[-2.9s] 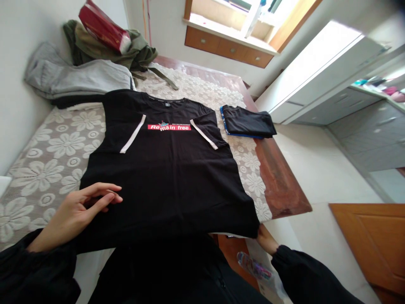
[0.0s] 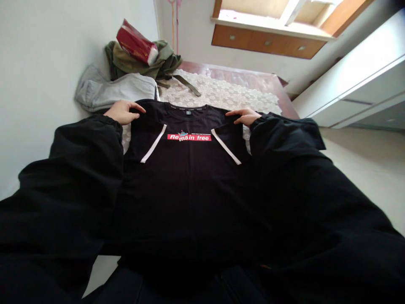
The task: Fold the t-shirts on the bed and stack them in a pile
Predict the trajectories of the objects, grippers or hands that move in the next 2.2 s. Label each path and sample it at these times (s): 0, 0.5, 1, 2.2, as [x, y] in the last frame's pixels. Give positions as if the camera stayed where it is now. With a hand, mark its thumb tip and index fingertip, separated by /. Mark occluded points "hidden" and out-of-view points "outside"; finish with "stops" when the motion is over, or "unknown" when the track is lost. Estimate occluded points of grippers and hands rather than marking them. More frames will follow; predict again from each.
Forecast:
black printed t-shirt: [187, 177] [194, 170] [194, 172] [197, 164]
left hand: [140, 116]/[145, 112] [150, 99]/[154, 92] [161, 107]/[161, 94] [149, 137]/[146, 130]
right hand: [230, 124]/[225, 117] [252, 117]/[244, 106] [238, 123]/[237, 108] [241, 154]/[242, 140]

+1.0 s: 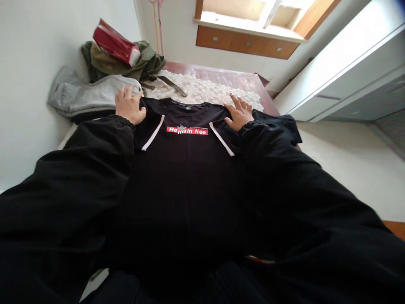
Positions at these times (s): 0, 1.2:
left hand: [146, 110]/[145, 96] [135, 141]/[131, 133]
right hand: [224, 122]/[222, 108] [228, 152]/[229, 138]

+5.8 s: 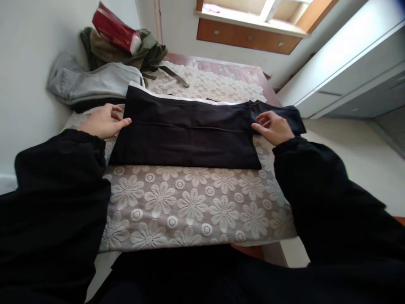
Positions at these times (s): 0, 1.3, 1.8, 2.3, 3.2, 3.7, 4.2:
black printed t-shirt: [189, 133] [186, 136] [183, 159] [182, 159] [183, 169] [183, 177] [183, 173]
left hand: [129, 123]/[120, 114] [115, 157]/[105, 159] [97, 199]/[84, 205] [99, 207]/[94, 195] unknown
right hand: [250, 125]/[255, 121] [258, 167]/[260, 157] [272, 197]/[267, 193] [264, 205]/[261, 194] [276, 214]/[269, 209] [252, 161]/[247, 153] [234, 148]/[235, 134]

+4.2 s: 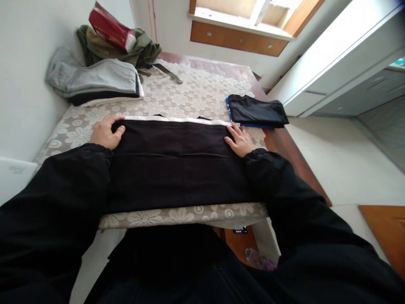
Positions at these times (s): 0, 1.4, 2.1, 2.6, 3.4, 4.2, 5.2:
black printed t-shirt: [178, 163] [178, 164] [181, 145] stops
stack of folded dark and blue clothes: [257, 111] [256, 108] [254, 95] [255, 95] [254, 100] stops
left hand: [126, 126]/[123, 118] [131, 128]/[128, 121] [131, 133]/[129, 123] stops
right hand: [225, 139]/[226, 127] [249, 126]/[251, 112] [248, 110]/[248, 100] [244, 110]/[240, 105] [269, 118]/[265, 107] [269, 114]/[263, 109] [273, 112]/[263, 104]

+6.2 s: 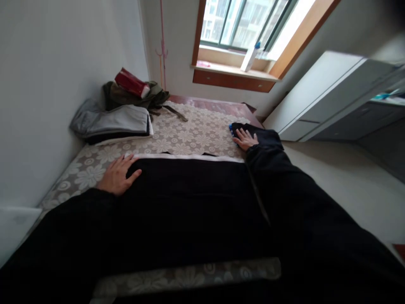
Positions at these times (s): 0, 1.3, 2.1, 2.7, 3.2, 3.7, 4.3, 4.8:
black printed t-shirt: [187, 207] [186, 213] [185, 199] [188, 200] [187, 198] [190, 196] [189, 197] [189, 201]
left hand: [138, 170]/[137, 159] [133, 166]/[129, 159] [126, 165]/[131, 162] [126, 166]/[129, 162] [123, 168]/[123, 168] [125, 165]/[125, 162] [124, 166]/[125, 151] [127, 167]/[125, 150]
right hand: [231, 140]/[233, 131] [239, 170]/[237, 160] [241, 174]/[237, 162] [243, 171]/[239, 161] [247, 169]/[241, 164] [246, 170]/[242, 164] [247, 172]/[243, 156] [246, 174]/[241, 155]

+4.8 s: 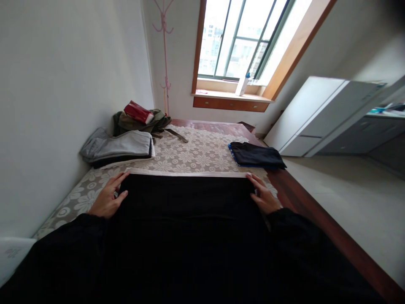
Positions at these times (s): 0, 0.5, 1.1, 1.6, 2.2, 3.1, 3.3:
left hand: [129, 189]/[128, 172] [129, 192]/[127, 177] [175, 296]/[175, 232] outside/[178, 244] outside/[185, 255] [186, 198]/[187, 181] [176, 195]/[175, 179]
right hand: [252, 195]/[244, 174] [250, 193]/[243, 175] [206, 285]/[202, 231] outside/[191, 281] outside [183, 196]/[182, 180] [194, 196]/[195, 180]

